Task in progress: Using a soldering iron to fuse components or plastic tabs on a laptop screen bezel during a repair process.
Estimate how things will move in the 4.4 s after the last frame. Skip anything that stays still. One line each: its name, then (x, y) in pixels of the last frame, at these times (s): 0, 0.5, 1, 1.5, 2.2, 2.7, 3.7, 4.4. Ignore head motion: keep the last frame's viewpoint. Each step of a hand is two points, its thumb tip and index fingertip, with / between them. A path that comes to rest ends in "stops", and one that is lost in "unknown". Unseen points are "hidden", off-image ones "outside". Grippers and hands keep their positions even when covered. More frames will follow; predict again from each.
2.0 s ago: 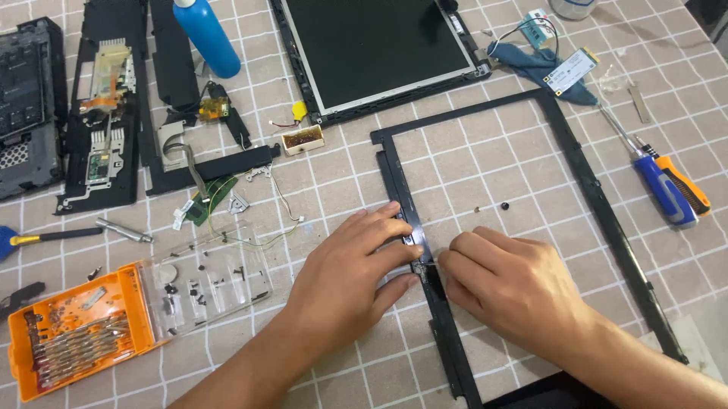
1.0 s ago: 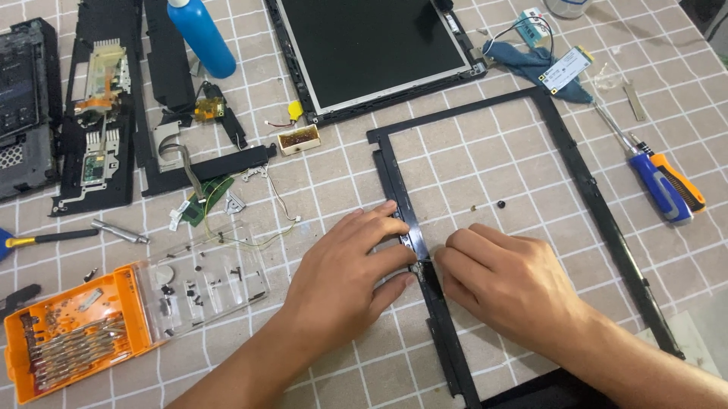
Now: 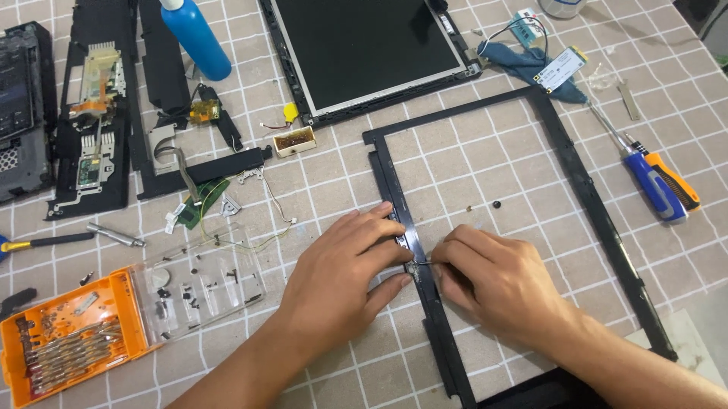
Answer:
right hand: (438, 263)/(441, 265) (441, 261)/(439, 261) (447, 262)/(449, 266) (449, 262)/(453, 269) (443, 264)/(449, 273) (442, 261)/(450, 271) (446, 262)/(455, 272) (444, 268)/(453, 278)

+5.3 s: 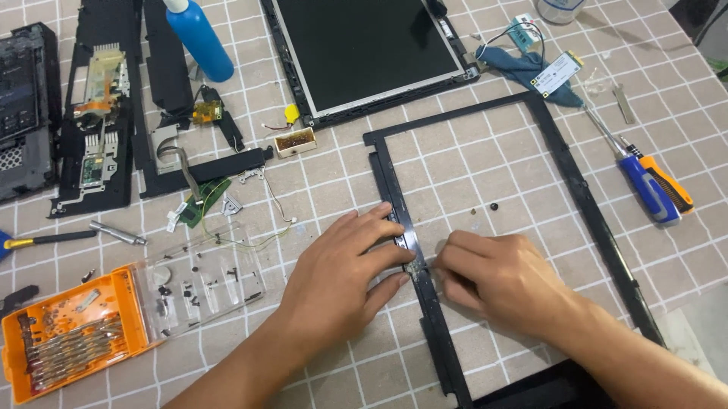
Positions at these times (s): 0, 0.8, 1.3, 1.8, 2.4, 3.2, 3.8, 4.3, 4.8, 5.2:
black laptop screen bezel: (423, 284) (423, 284) (424, 287) (423, 284) (423, 285) (423, 285) (422, 284) (431, 296) (432, 296) (429, 287)
silver metal tweezers: (432, 267) (435, 259) (424, 264) (424, 261) (424, 261) (424, 262) (458, 235) (453, 256) (442, 259) (445, 247)
left hand: (405, 279)/(411, 260) (405, 278)/(412, 258) (405, 278)/(411, 260) (405, 279)/(411, 260) (404, 277)/(410, 261) (404, 277)/(410, 259) (405, 277)/(413, 244) (411, 274)/(410, 246) (415, 278)/(400, 271) (416, 278)/(401, 269)
right hand: (448, 267)/(449, 275) (442, 262)/(449, 263) (437, 270)/(443, 270) (440, 262)/(445, 268) (438, 261)/(446, 267) (434, 265)/(444, 268) (466, 250)/(465, 246) (430, 288)/(436, 260) (418, 279)/(443, 298) (416, 250)/(440, 271)

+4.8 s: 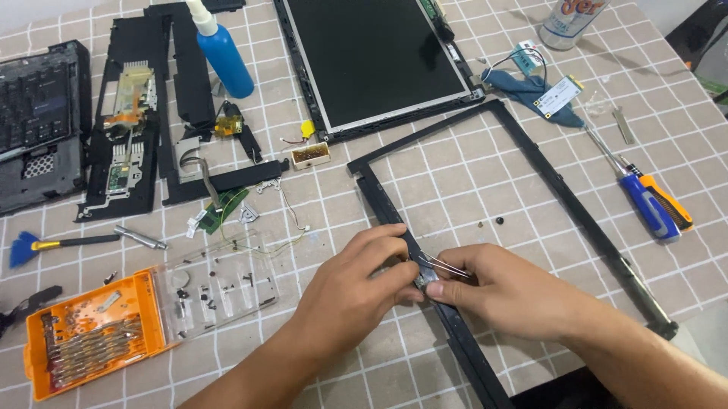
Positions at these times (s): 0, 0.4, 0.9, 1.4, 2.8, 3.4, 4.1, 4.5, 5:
black laptop screen bezel: (439, 303) (436, 295) (436, 290) (442, 300) (420, 252) (418, 222) (413, 216) (421, 224) (383, 238)
silver metal tweezers: (448, 268) (452, 257) (472, 247) (449, 258) hidden (485, 303) (489, 231) (489, 231) hidden
left hand: (423, 286)/(409, 278) (424, 286)/(410, 276) (421, 283)/(411, 276) (429, 292)/(413, 271) (350, 230)/(333, 222) (316, 214)/(306, 204) (305, 215)/(292, 204) (317, 227)/(300, 216) (379, 249)/(377, 223)
right hand: (426, 287)/(449, 306) (424, 259)/(447, 280) (451, 259)/(438, 255) (424, 284)/(436, 293) (459, 280)/(502, 202) (451, 297)/(476, 296) (547, 205)/(543, 170) (445, 246)/(449, 187) (398, 250)/(400, 228)

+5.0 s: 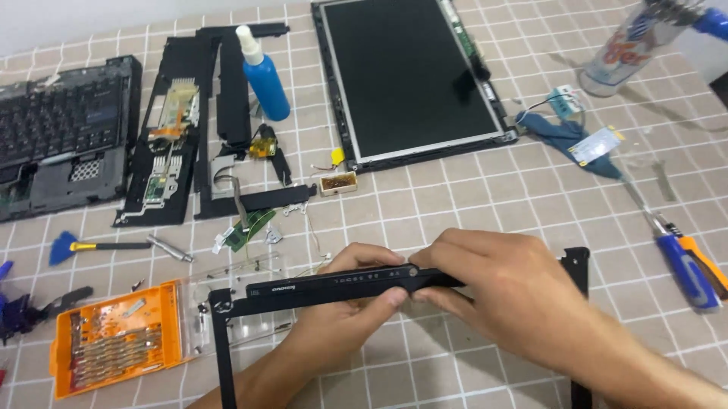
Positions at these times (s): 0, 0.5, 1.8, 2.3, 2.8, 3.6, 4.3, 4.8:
black laptop screen bezel: (405, 279) (408, 279) (406, 282) (406, 286) (402, 288) (402, 286) (417, 285) (428, 277)
blue-handled soldering iron: (696, 16) (696, 16) (696, 16) (696, 16) (696, 16) (696, 16) (696, 16) (723, 15)
left hand: (400, 290)/(400, 263) (405, 291)/(401, 264) (410, 293)/(411, 270) (411, 295)/(412, 274) (408, 293)/(400, 279) (401, 286)/(395, 272) (412, 303)/(415, 271) unknown
right hand: (419, 294)/(423, 272) (422, 262)/(416, 271) (421, 267)/(421, 279) (420, 270)/(418, 285) (417, 275)/(429, 286) (437, 290)/(434, 284) outside outside

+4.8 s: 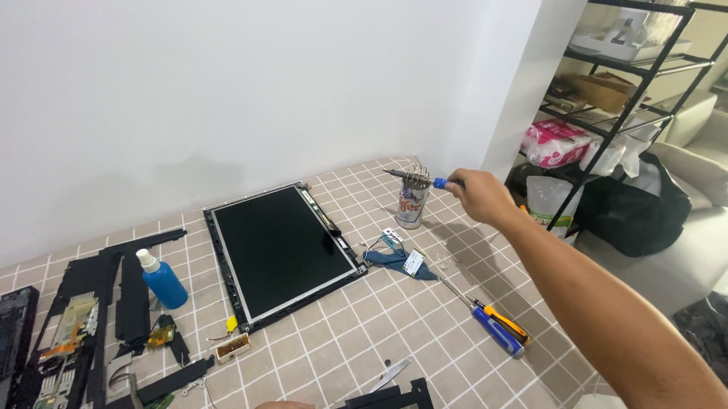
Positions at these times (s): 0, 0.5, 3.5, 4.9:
black laptop screen bezel: outside (349, 405) (227, 407) outside
blue-handled soldering iron: (439, 183) (458, 180) (455, 313) outside
right hand: (445, 184)/(449, 187) (466, 184)/(470, 182) (494, 315)/(474, 288) outside/(475, 405)

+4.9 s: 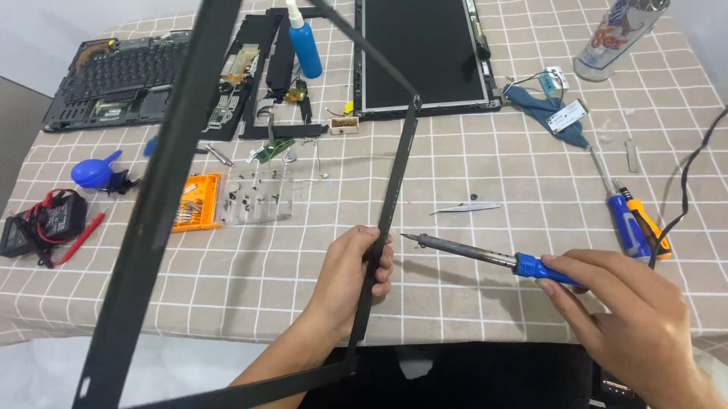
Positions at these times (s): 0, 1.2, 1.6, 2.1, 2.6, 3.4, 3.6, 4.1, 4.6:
black laptop screen bezel: (381, 236) (584, 264) (607, 351) (610, 363) (615, 373) (615, 378) (617, 378) (624, 386) (624, 388)
blue-handled soldering iron: (514, 262) (590, 258) (584, 277) (583, 287) (584, 291) stops
left hand: (376, 230)/(387, 241) (491, 311)/(468, 261) (513, 361)/(485, 311) (516, 367)/(492, 319) (524, 378)/(500, 326) (524, 380)/(501, 329) (525, 380)/(501, 330) (529, 387)/(505, 334) (528, 387)/(504, 334)
right hand: (541, 284)/(549, 260) (602, 275)/(607, 254) (605, 298)/(605, 270) (601, 314)/(604, 277) (601, 319)/(605, 281) (601, 308)/(600, 281) stops

